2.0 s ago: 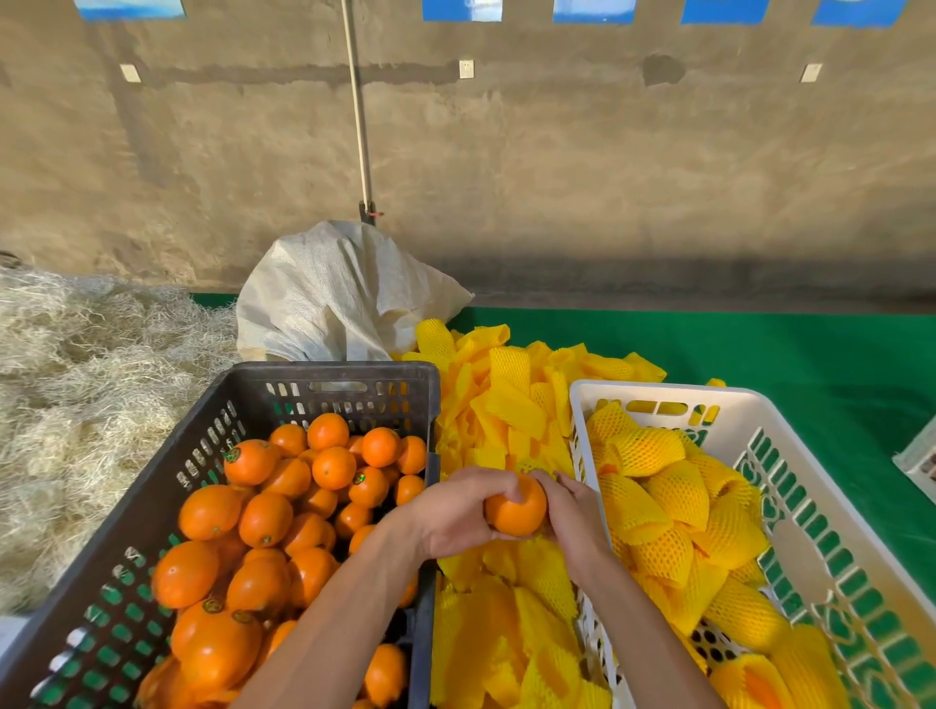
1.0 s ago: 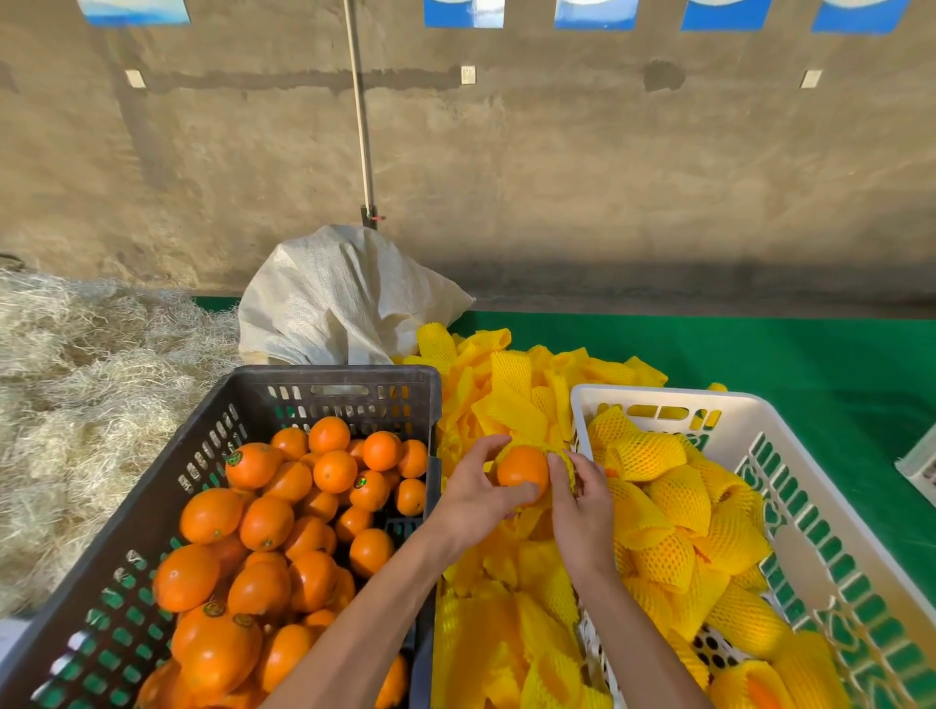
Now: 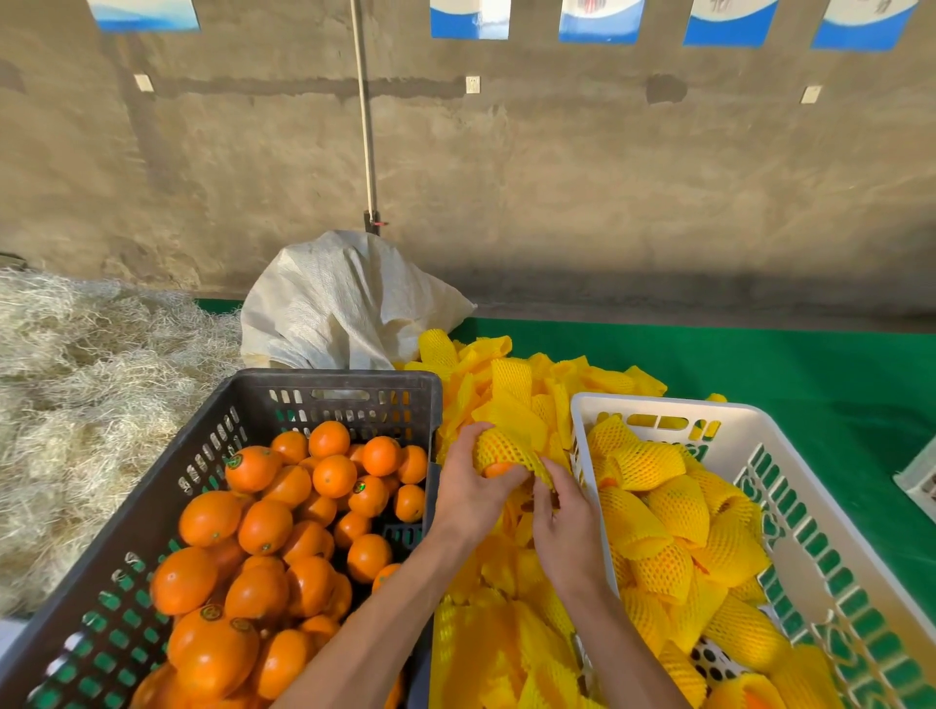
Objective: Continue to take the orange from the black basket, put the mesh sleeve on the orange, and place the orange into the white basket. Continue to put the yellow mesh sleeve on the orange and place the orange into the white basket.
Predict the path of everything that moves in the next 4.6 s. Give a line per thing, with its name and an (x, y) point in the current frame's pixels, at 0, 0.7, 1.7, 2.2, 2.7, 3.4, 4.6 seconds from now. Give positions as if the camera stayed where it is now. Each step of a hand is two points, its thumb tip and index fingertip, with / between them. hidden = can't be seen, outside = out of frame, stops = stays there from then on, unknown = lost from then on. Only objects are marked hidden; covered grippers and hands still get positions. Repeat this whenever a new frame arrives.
orange: (502, 458) (516, 468) (602, 461) hidden hidden hidden hidden
yellow mesh sleeve: (509, 449) (519, 467) (607, 453) (788, 666) stops
orange: (386, 579) (386, 579) (386, 579) (386, 579) (387, 520) (388, 426) (502, 456)
left hand: (524, 461)/(492, 421) (536, 483)/(505, 441) (533, 463)/(526, 427) (418, 437)/(423, 445) (421, 586)/(403, 541) (418, 436)/(370, 407) (516, 449)/(516, 456)
right hand: (538, 478)/(540, 452) (538, 498)/(543, 457) (623, 456)/(565, 453) (494, 549)/(508, 531) (451, 599)/(428, 530) (513, 485)/(505, 501) (528, 481)/(548, 457)

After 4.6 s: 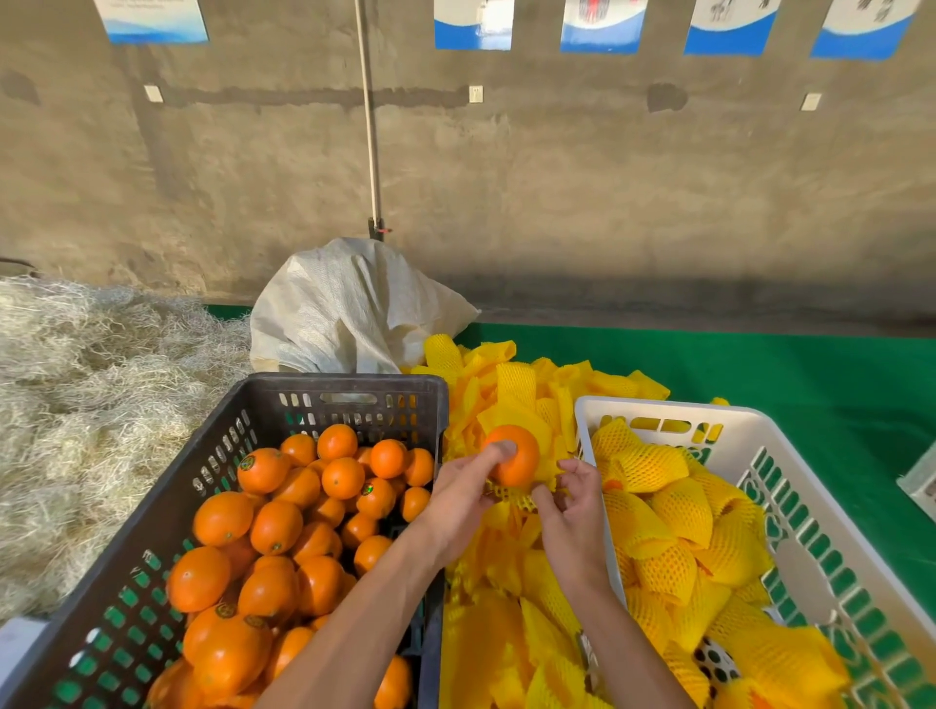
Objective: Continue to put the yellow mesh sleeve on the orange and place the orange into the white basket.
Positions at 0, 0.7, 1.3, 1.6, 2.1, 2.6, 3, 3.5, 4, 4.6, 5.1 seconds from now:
orange: (510, 455) (516, 475) (501, 458) (542, 467) (577, 459) hidden hidden hidden hidden hidden hidden
yellow mesh sleeve: (524, 494) (537, 471) (516, 455) (545, 466) (579, 459) (614, 432) stops
yellow mesh sleeve: hidden hidden hidden hidden hidden hidden (496, 629) (518, 479) (511, 456) (517, 466) (525, 484)
left hand: (522, 449)/(522, 457) (548, 489)/(515, 481) (510, 479)/(498, 449) (532, 494)/(528, 452) (560, 501)/(557, 481) (536, 650)/(508, 622) (482, 623)/(479, 600) (492, 439)/(496, 434) (474, 435)/(474, 436) (480, 438)/(482, 443) (507, 447)/(505, 453)
right hand: (534, 482)/(553, 459) (548, 473)/(544, 473) (560, 470)/(550, 466) (548, 467)/(559, 457) (581, 458)/(590, 440) (613, 465)/(627, 460) (553, 478)/(547, 473) (551, 468)/(535, 463) (544, 474)/(548, 465) (553, 485)/(534, 476) (531, 499)/(516, 483)

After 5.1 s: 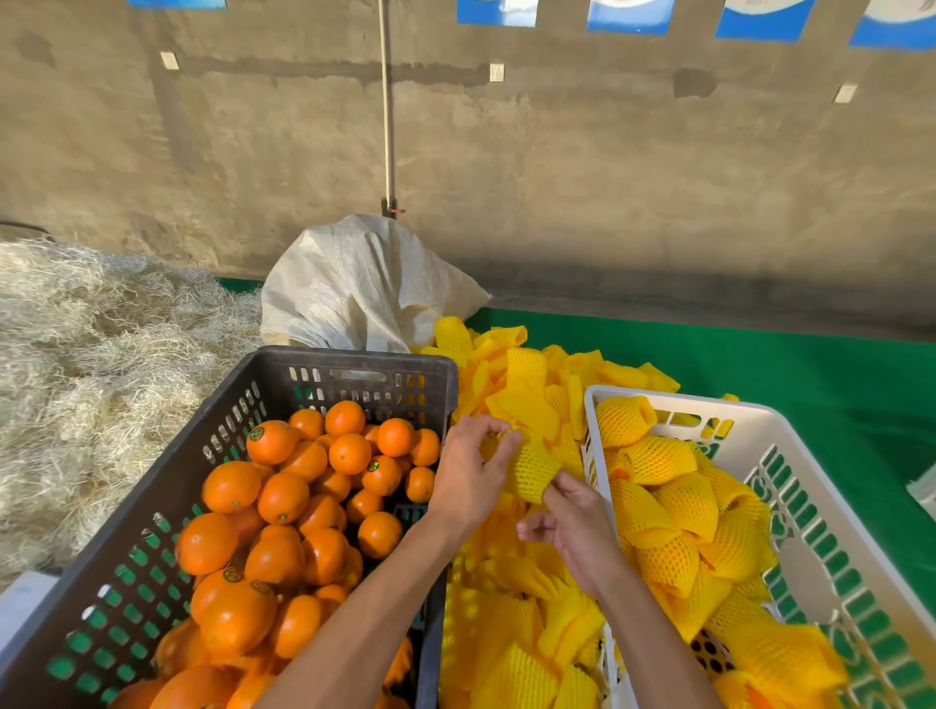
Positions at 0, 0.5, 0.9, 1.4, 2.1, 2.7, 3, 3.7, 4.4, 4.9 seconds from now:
orange: hidden hidden hidden hidden (462, 428) (488, 443) (505, 470) (529, 482) (533, 464) (669, 484)
yellow mesh sleeve: (532, 468) (533, 475) (524, 467) (521, 468) (518, 478) (526, 477) (521, 487) (532, 482) (532, 464) (674, 502)
left hand: (517, 430)/(514, 436) (500, 429)/(516, 437) (410, 449)/(418, 450) (340, 568)/(350, 509) (458, 420)/(441, 409) (492, 457)/(486, 414) (494, 473)/(494, 445) (530, 478)/(512, 466) (500, 433)/(509, 446) (500, 435)/(510, 441)
right hand: (538, 483)/(524, 467) (522, 485)/(516, 473) (534, 487)/(528, 474) (536, 489)/(529, 474) (523, 492)/(521, 473) (525, 490)/(521, 470) (521, 484)/(505, 472) (566, 464)/(529, 455) (502, 487)/(549, 436) (619, 452)/(605, 445)

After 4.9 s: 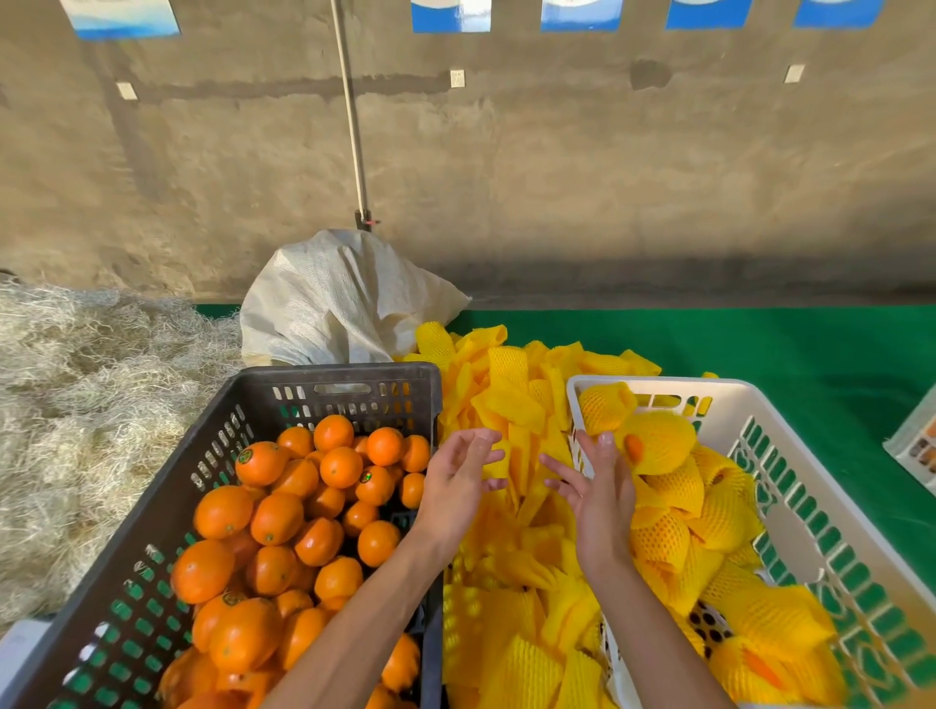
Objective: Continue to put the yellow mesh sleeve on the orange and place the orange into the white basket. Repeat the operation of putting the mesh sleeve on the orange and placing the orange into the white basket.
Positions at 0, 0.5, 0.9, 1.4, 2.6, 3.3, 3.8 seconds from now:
orange: (408, 569) (408, 569) (406, 568) (409, 563) (447, 434) (484, 448) (462, 438)
yellow mesh sleeve: hidden hidden (512, 516) (501, 520) (513, 485) (526, 474) (527, 464)
left hand: (483, 432)/(495, 438) (418, 424)/(426, 425) (407, 592)/(398, 537) (407, 577)/(412, 509) (423, 417)/(469, 430) (470, 425)/(479, 423) (441, 415)/(462, 419)
right hand: (600, 437)/(587, 433) (514, 585)/(517, 552) (498, 505)/(528, 518) (488, 508)/(484, 499) (521, 477)/(509, 475) (520, 479)/(505, 487) (510, 494)/(526, 462)

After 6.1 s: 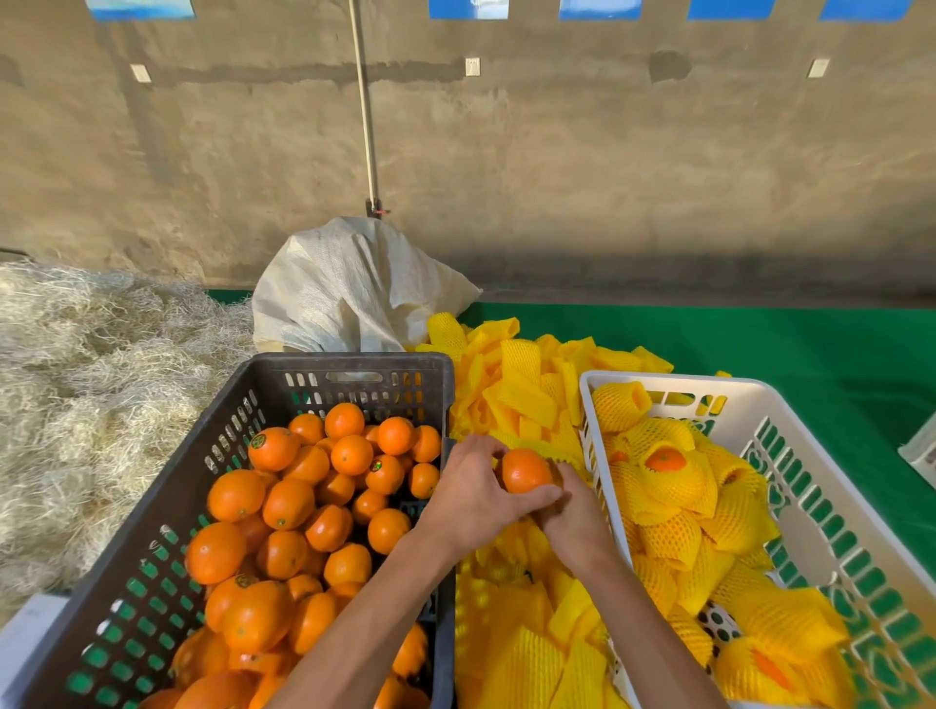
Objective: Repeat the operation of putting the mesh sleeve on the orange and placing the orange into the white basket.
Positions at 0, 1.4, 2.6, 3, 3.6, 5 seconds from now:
orange: (525, 472) (499, 432) hidden (638, 529) hidden hidden
yellow mesh sleeve: (553, 471) (524, 436) (651, 534) stops
orange: (395, 605) (395, 605) (395, 605) (402, 573) (412, 531) (549, 495)
yellow mesh sleeve: hidden hidden hidden (520, 600) (510, 533) (533, 456)
left hand: (559, 493)/(511, 454) (518, 428)/(487, 388) (420, 441)/(413, 471) unknown
right hand: (519, 503)/(531, 468) (526, 471)/(533, 450) (568, 448)/(568, 438) (515, 605)/(522, 591) (504, 516)/(516, 521) (498, 507)/(524, 463)

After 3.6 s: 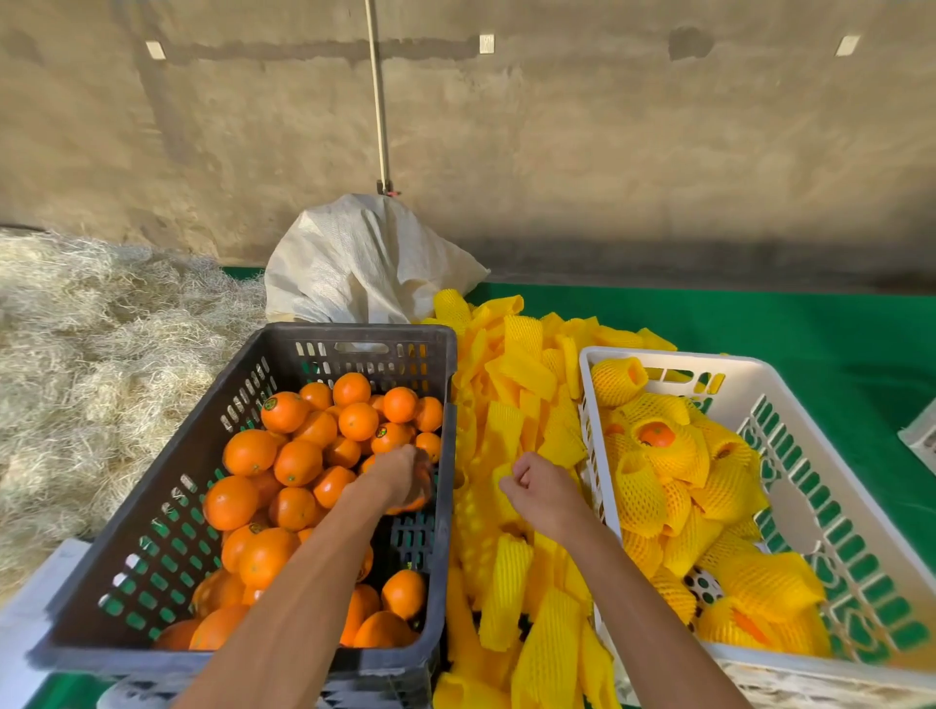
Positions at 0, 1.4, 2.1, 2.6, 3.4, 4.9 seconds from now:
orange: (412, 487) (539, 451) (516, 449) (507, 433) (515, 437) (524, 427)
yellow mesh sleeve: (506, 494) (529, 421) (511, 420) (526, 457) (518, 413) (527, 427)
left hand: (419, 476)/(418, 476) (545, 456)/(537, 432) (538, 458)/(515, 430) (534, 445)/(498, 405) (528, 459)/(504, 410) (523, 453)/(503, 413)
right hand: (501, 478)/(512, 483) (494, 467)/(521, 428) (501, 463)/(522, 407) (500, 462)/(521, 411) (516, 477)/(524, 409) (522, 422)/(546, 405)

